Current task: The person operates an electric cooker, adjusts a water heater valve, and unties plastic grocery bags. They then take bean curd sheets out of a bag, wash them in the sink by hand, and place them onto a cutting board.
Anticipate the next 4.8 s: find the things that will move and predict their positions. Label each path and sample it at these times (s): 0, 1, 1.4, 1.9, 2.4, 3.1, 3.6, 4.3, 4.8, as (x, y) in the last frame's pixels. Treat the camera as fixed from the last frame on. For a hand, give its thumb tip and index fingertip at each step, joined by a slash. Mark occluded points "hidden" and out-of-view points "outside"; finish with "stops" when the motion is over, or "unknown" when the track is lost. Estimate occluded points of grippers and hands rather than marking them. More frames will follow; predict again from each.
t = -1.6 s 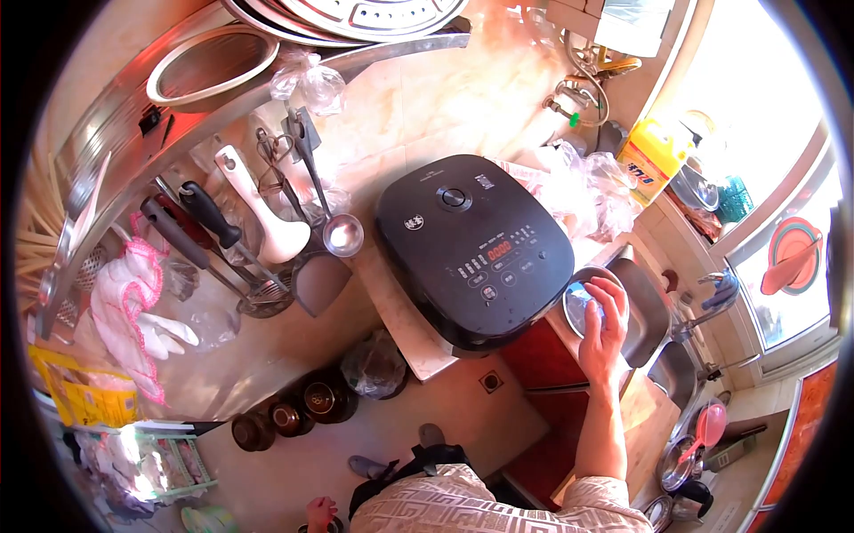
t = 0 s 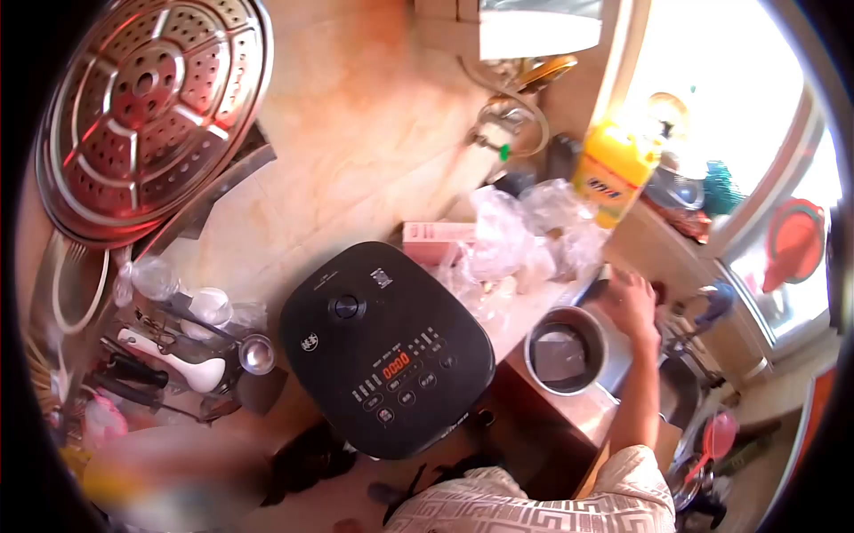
black electric cooker lid: (387, 346) (387, 346) (387, 346) (387, 346) (387, 346) (374, 338) (341, 302) (382, 345) (380, 347)
left hand: (361, 523)/(362, 520) (384, 449)/(360, 460) (396, 446)/(364, 462) (406, 443)/(371, 455) (427, 452)/(375, 403) (414, 453)/(312, 406) (302, 419)/(237, 352) (414, 459)/(372, 431) (357, 474)/(307, 446)
right hand: (609, 286)/(608, 284) (481, 350)/(479, 326) (478, 339)/(472, 317) (490, 338)/(483, 318) (464, 433)/(496, 334) (472, 429)/(508, 340) (482, 406)/(505, 335) (511, 371)/(507, 329) (542, 309)/(545, 276)

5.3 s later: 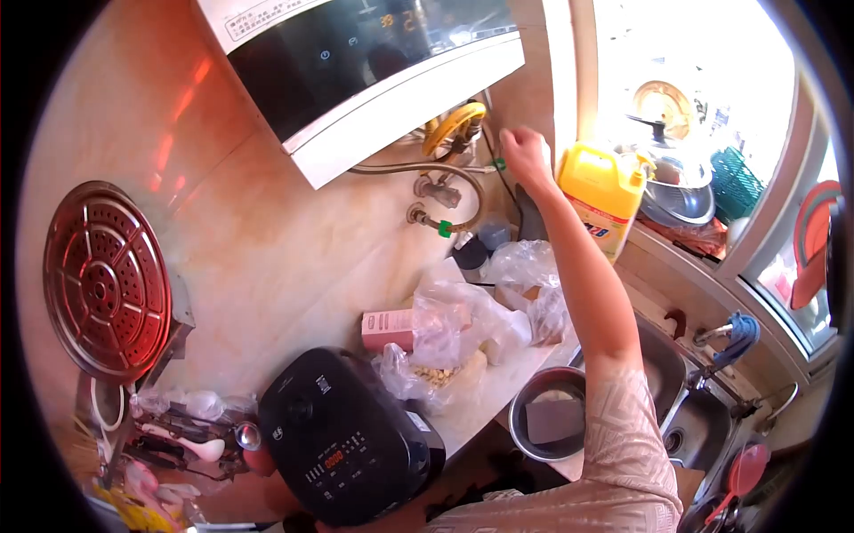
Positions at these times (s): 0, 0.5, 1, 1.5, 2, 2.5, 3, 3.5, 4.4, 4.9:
left hand: (335, 508)/(321, 499) (307, 526)/(296, 520) (398, 497)/(380, 514) (407, 490)/(386, 505) (409, 493)/(387, 505) (361, 503)/(353, 526) (375, 497)/(361, 518) (399, 487)/(374, 507) (357, 486)/(345, 501) (340, 502)/(328, 517)
right hand: (503, 131)/(507, 142) (497, 108)/(497, 117) (494, 116)/(494, 122) (491, 119)/(492, 125) (485, 119)/(486, 122) (484, 124)/(486, 125) (484, 128)/(486, 127) (488, 129)/(491, 126) (488, 129)/(493, 122) (486, 125)/(492, 115)

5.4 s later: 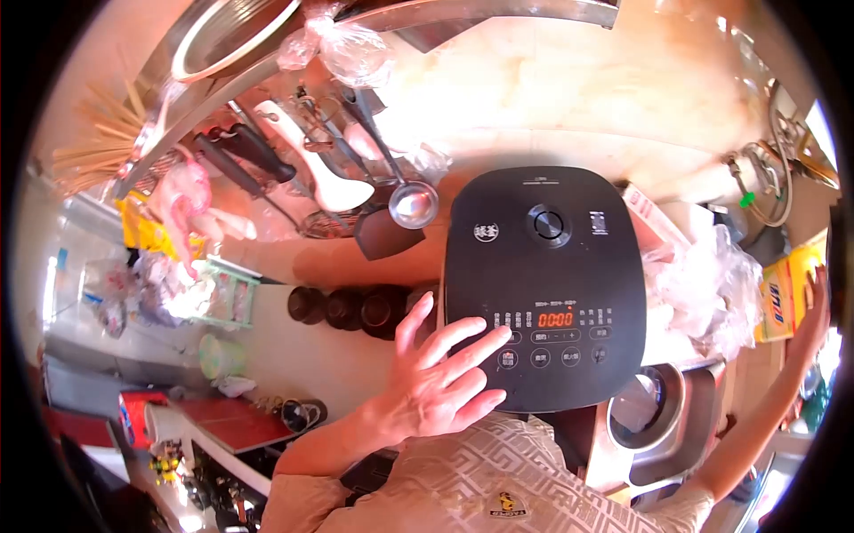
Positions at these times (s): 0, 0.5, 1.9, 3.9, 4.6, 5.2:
left hand: (500, 395)/(466, 386) (505, 394)/(475, 377) (588, 410)/(585, 402) (518, 280)/(510, 260) (364, 314)/(375, 310) (495, 387)/(463, 382)
right hand: (821, 283)/(820, 266) (783, 335)/(784, 316) (810, 149)/(801, 161) (801, 155)/(791, 161) (730, 363)/(731, 367) (678, 388)/(682, 381)

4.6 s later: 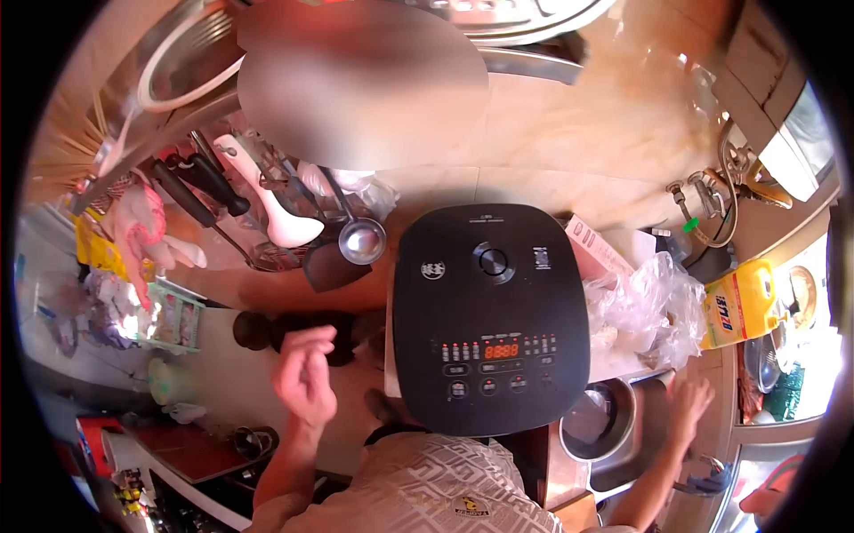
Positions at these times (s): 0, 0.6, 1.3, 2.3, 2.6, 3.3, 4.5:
left hand: (319, 351)/(329, 346) (450, 416)/(418, 412) (458, 421)/(418, 413) (455, 423)/(424, 411) (386, 396)/(367, 406) (343, 434)/(339, 433) (322, 459)/(327, 464)
right hand: (679, 373)/(680, 376) (627, 401)/(630, 395) (612, 384)/(615, 378) (613, 381)/(616, 374) (636, 391)/(636, 372) (582, 417)/(590, 373) (344, 420)/(350, 420)

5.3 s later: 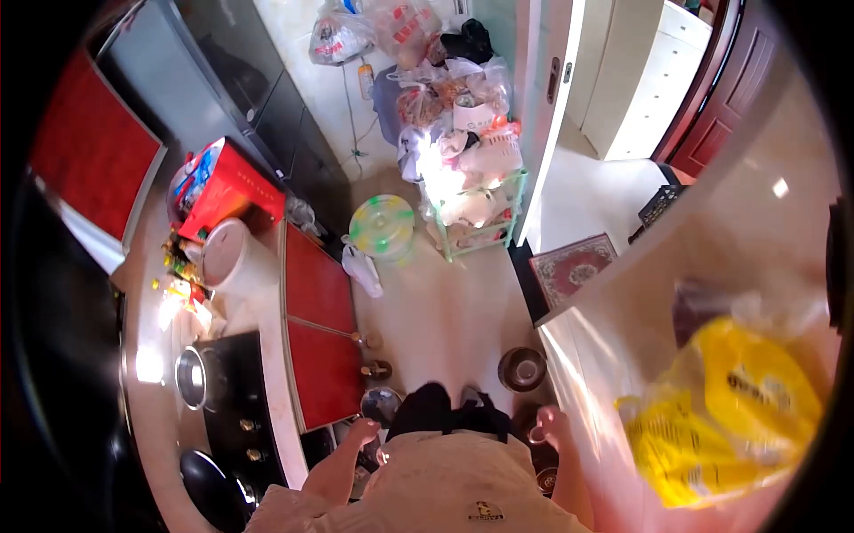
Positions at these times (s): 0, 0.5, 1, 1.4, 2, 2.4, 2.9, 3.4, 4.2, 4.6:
knotted translucent white plastic bag: (491, 88) (491, 88) (474, 80) (488, 74) (482, 72) (480, 76) (481, 70) (480, 76) (476, 70) (473, 73)
left hand: (380, 423)/(377, 427) (421, 247)/(419, 251) (476, 78)/(473, 76) (480, 60)/(476, 55) (462, 61)/(461, 60) (467, 66)/(467, 63) (469, 61)/(466, 60) (467, 64)/(464, 63) (454, 64)/(459, 66) (462, 69)/(467, 69)
right hand: (541, 413)/(539, 417) (528, 213)/(527, 222) (486, 69)/(487, 66) (486, 57)/(486, 58) (478, 57)/(481, 58) (475, 65)/(472, 62) (477, 54)/(476, 53) (478, 63)/(478, 63) stops

